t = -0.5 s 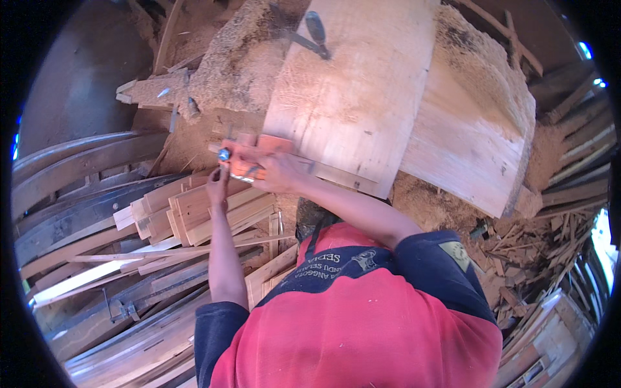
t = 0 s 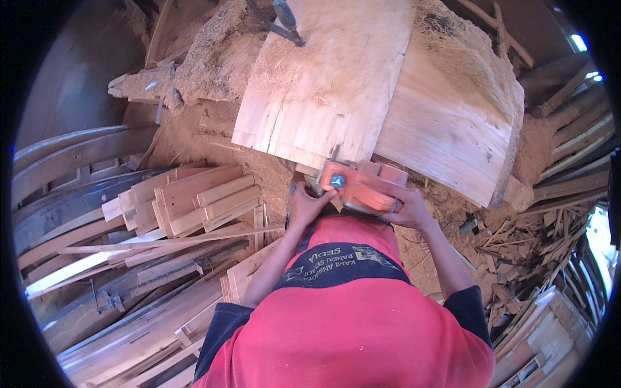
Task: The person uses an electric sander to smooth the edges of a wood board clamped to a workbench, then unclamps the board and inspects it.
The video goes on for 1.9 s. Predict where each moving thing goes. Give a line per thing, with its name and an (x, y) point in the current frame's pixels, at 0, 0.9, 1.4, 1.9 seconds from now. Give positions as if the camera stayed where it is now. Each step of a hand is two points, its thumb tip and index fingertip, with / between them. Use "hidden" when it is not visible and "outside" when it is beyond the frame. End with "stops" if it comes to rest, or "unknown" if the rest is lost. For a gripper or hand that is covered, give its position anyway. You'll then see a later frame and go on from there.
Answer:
orange electric planer-style sander: (363, 185) (227, 144) (348, 180) (300, 167)
left hand: (330, 192)/(309, 188) (205, 153)/(203, 156) (319, 186)/(298, 183) (273, 173)/(259, 171)
right hand: (379, 214)/(379, 194) (226, 164)/(228, 145) (363, 208)/(358, 182) (315, 191)/(307, 169)

